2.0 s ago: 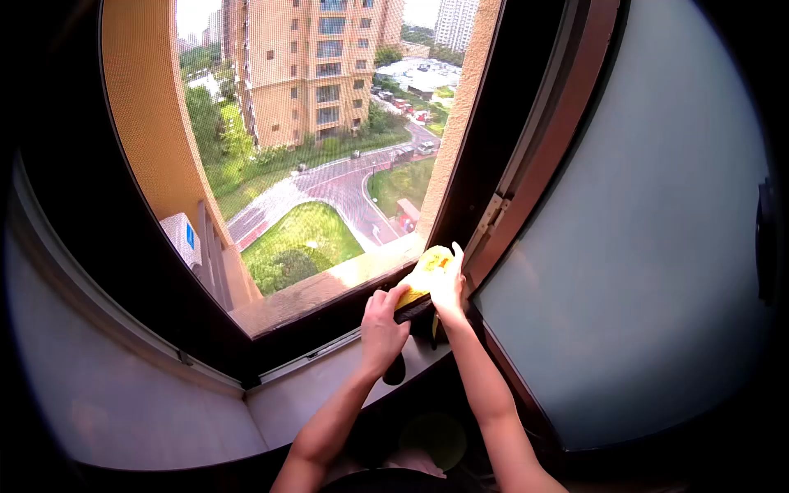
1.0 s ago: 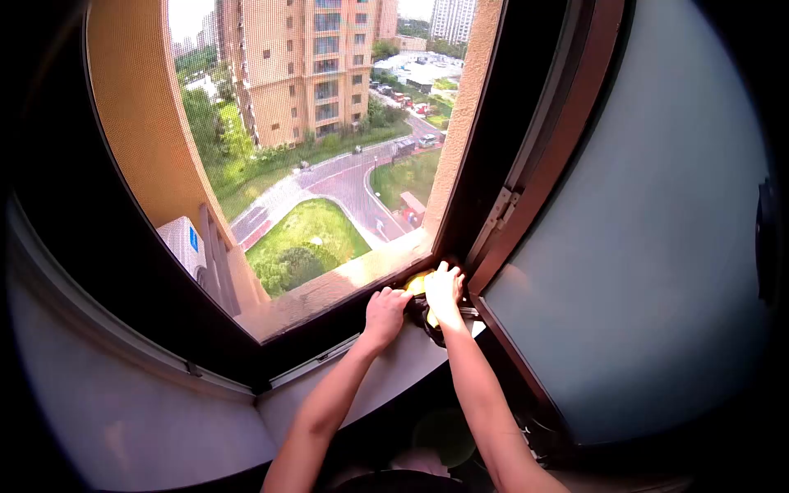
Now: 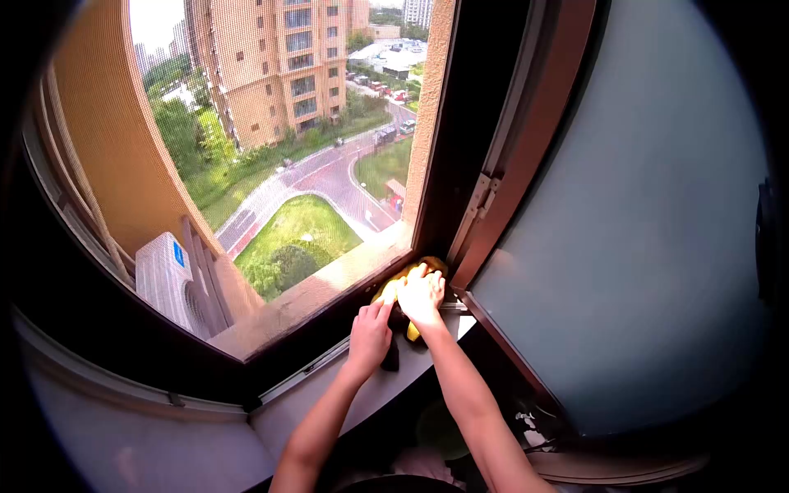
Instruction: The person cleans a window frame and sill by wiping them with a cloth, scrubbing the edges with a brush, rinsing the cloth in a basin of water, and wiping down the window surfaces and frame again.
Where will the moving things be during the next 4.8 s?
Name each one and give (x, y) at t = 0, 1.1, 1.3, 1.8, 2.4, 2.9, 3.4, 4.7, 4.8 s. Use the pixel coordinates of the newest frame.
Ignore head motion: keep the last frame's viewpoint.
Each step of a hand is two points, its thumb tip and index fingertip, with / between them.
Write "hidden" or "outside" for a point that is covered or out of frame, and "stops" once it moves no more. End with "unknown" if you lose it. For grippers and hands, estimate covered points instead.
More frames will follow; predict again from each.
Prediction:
yellow and gray cloth: (403, 306) (406, 298) (399, 301) (361, 338) (317, 379) (317, 378) (310, 384) (366, 355) (350, 367)
left hand: (384, 328)/(390, 303) (388, 323)/(395, 298) (378, 335)/(387, 312) (324, 410)/(325, 394) (284, 437)/(274, 422) (290, 439)/(279, 421) (291, 439)/(282, 428) (336, 413)/(330, 396) (336, 412)/(331, 396)
right hand: (402, 279)/(423, 270) (409, 272)/(427, 271) (397, 284)/(418, 271) (331, 363)/(332, 350) (276, 408)/(271, 398) (279, 401)/(280, 391) (270, 412)/(268, 400) (326, 373)/(326, 365) (344, 357)/(345, 349)

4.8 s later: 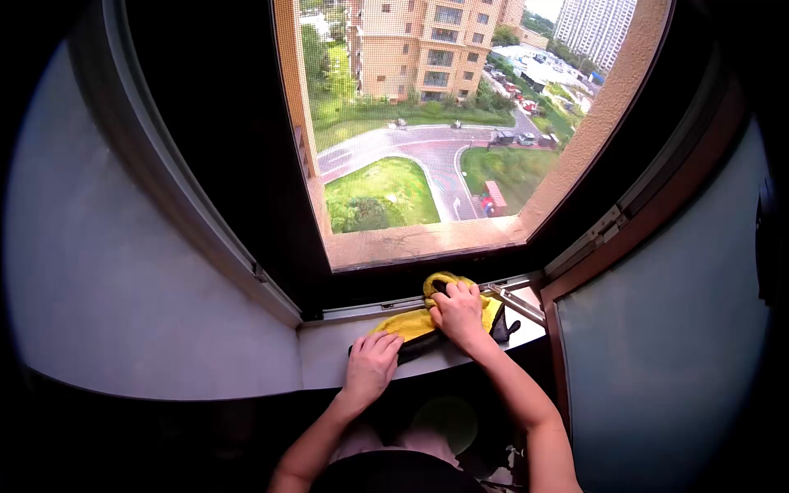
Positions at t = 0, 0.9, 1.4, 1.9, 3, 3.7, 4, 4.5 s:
yellow and gray cloth: (432, 320) (441, 317) (480, 313) (470, 317) (479, 301) (501, 294) (524, 326) (396, 343)
left hand: (396, 357)/(401, 339) (379, 349)/(384, 338) (429, 344)/(433, 330) (417, 335)/(415, 318) (448, 339)/(453, 323) (485, 320)/(492, 310) (500, 361)/(514, 348) (373, 383)/(383, 365)
right hand: (428, 309)/(433, 303) (394, 323)/(390, 308) (438, 305)/(444, 303) (415, 317)/(419, 310) (512, 276)/(516, 257) (505, 282)/(509, 277) (535, 324)/(540, 304) (384, 336)/(382, 318)

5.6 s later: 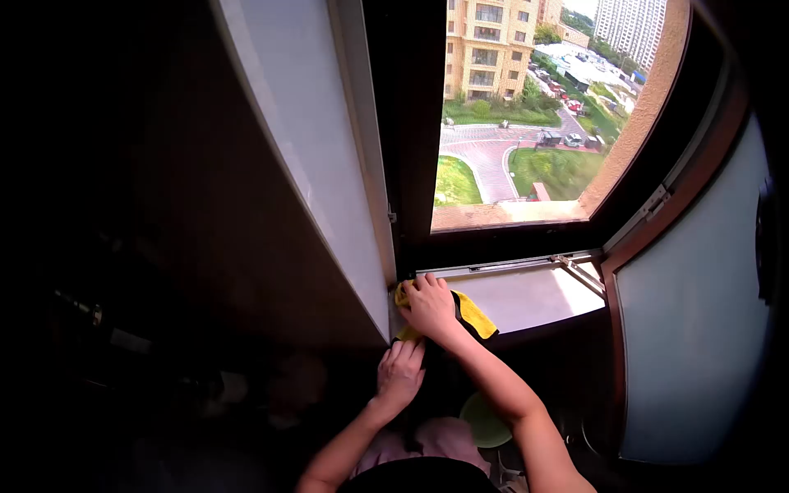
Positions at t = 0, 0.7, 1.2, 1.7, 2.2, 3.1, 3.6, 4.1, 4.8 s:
yellow and gray cloth: (450, 314) (470, 301) (480, 286) stops
wooden scrub brush: hidden hidden hidden hidden (227, 364) (402, 316) (402, 336) (402, 315) (403, 313)
left hand: (421, 369)/(422, 342) (471, 345)/(477, 315) (361, 383)/(354, 381) (276, 422)/(273, 415) (270, 403)/(267, 397) (386, 370)/(392, 351) (380, 366)/(389, 349) (385, 367)/(394, 349) (391, 366)/(397, 346)
right hand: (406, 300)/(408, 289) (458, 279)/(453, 270) (355, 383)/(347, 372) (243, 370)/(242, 364) (255, 371)/(251, 363) (397, 351)/(412, 323) (402, 375)/(412, 349) (400, 352)/(412, 324) (402, 350)/(413, 320)

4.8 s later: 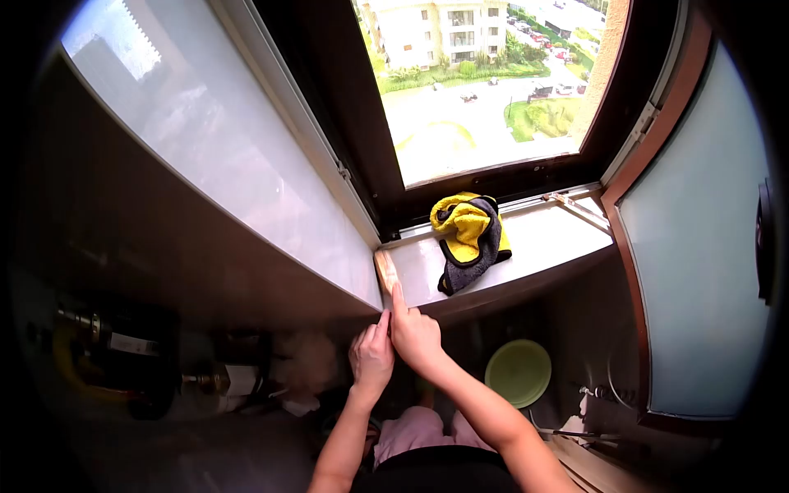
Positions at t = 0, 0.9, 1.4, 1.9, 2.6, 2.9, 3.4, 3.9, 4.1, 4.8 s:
yellow and gray cloth: (470, 238) (470, 238) (470, 238) (470, 238) (470, 238) (470, 238) (470, 238) (470, 238) (470, 238) (525, 224)
wooden scrub brush: (388, 276) (390, 279) (390, 297) (389, 288) (438, 260) (445, 258) (399, 271) (395, 264) (427, 266) (426, 246)
left hand: (384, 333)/(387, 312) (388, 331)/(388, 313) (370, 335)/(377, 318) (370, 337)/(379, 318) (386, 340)/(386, 314) (386, 338)/(387, 311) (392, 327)/(386, 303) (391, 330)/(386, 305) (397, 323)/(392, 306) (517, 258)/(513, 237)
right hand: (394, 315)/(400, 282) (394, 318)/(402, 284) (392, 338)/(402, 305) (391, 329)/(399, 293) (445, 300)/(447, 264) (453, 296)/(455, 260) (419, 307)/(410, 276) (413, 292)/(403, 262) (455, 286)/(433, 264) (457, 238)/(452, 231)

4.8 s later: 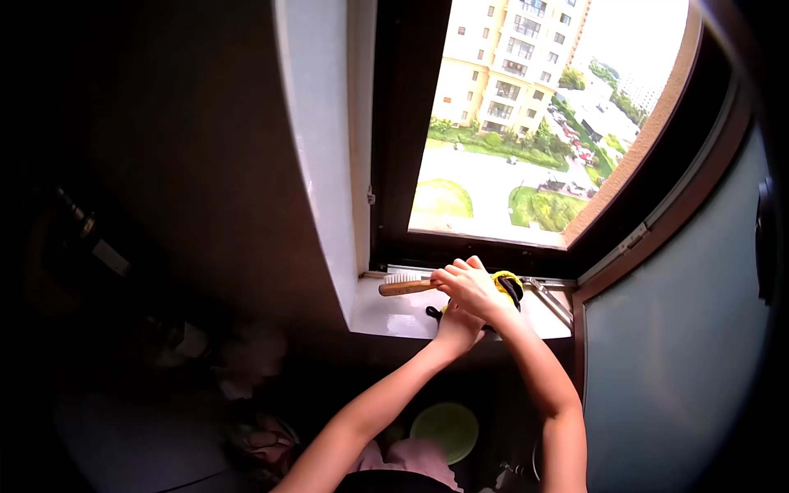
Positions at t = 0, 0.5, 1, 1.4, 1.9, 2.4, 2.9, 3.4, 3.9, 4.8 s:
yellow and gray cloth: (499, 296) (485, 301) (486, 301) (484, 301) (468, 310) (454, 302) (465, 299) (465, 300) (441, 325) (447, 302)
wooden scrub brush: (409, 286) (382, 272) (390, 281) (390, 279) (403, 287) (501, 309) (503, 320) (559, 333) (271, 344) hidden
left hand: (483, 322)/(486, 304) (452, 337)/(454, 307) (453, 339)/(455, 309) (449, 341)/(456, 309) (414, 334)/(420, 313) (410, 283)/(407, 266) (474, 343)/(481, 314) (473, 347)/(485, 316) (287, 358)/(285, 350) (390, 359)/(396, 352)
right hand: (439, 288)/(437, 281) (406, 269)/(410, 266) (408, 282)/(418, 279) (408, 282)/(417, 277) (420, 297)/(426, 291) (501, 326)/(508, 307) (502, 341)/(512, 324) (555, 350)/(565, 336) (286, 358)/(297, 350) (423, 312)/(441, 279)

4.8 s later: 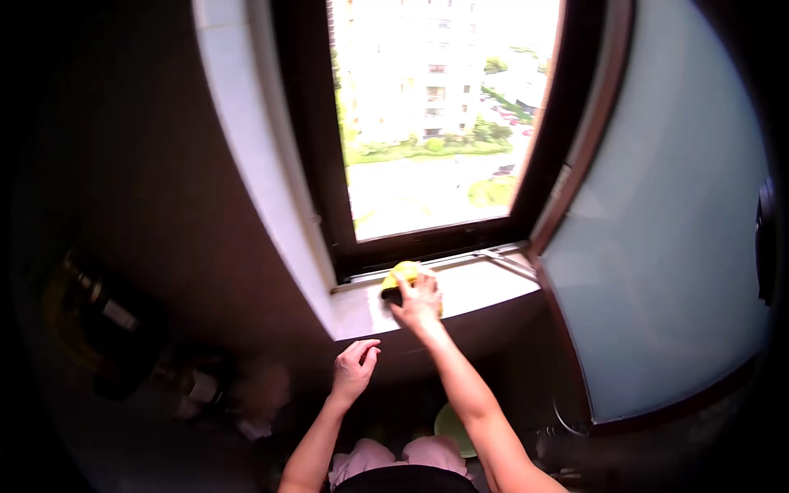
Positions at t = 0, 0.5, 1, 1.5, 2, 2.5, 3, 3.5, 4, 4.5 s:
yellow and gray cloth: (407, 288) (505, 269) (346, 286) (339, 299) (429, 384) (466, 433) (465, 425) (461, 425) (468, 426) (469, 424)
left hand: (374, 349)/(376, 343) (428, 339)/(431, 335) (356, 358)/(359, 355) (357, 366)/(361, 364) (406, 395)/(408, 382) (436, 435)/(438, 433) (456, 426)/(451, 417) (462, 417)/(459, 417) (464, 422)/(467, 425) (469, 427)/(469, 418)
right hand: (393, 306)/(399, 273) (498, 278)/(509, 262) (348, 303)/(344, 280) (345, 302)/(340, 297) (433, 385)/(437, 376) (468, 431)/(472, 433) (460, 430)/(474, 429) (464, 424)/(467, 422) (482, 415)/(487, 416) (474, 419)/(483, 420)

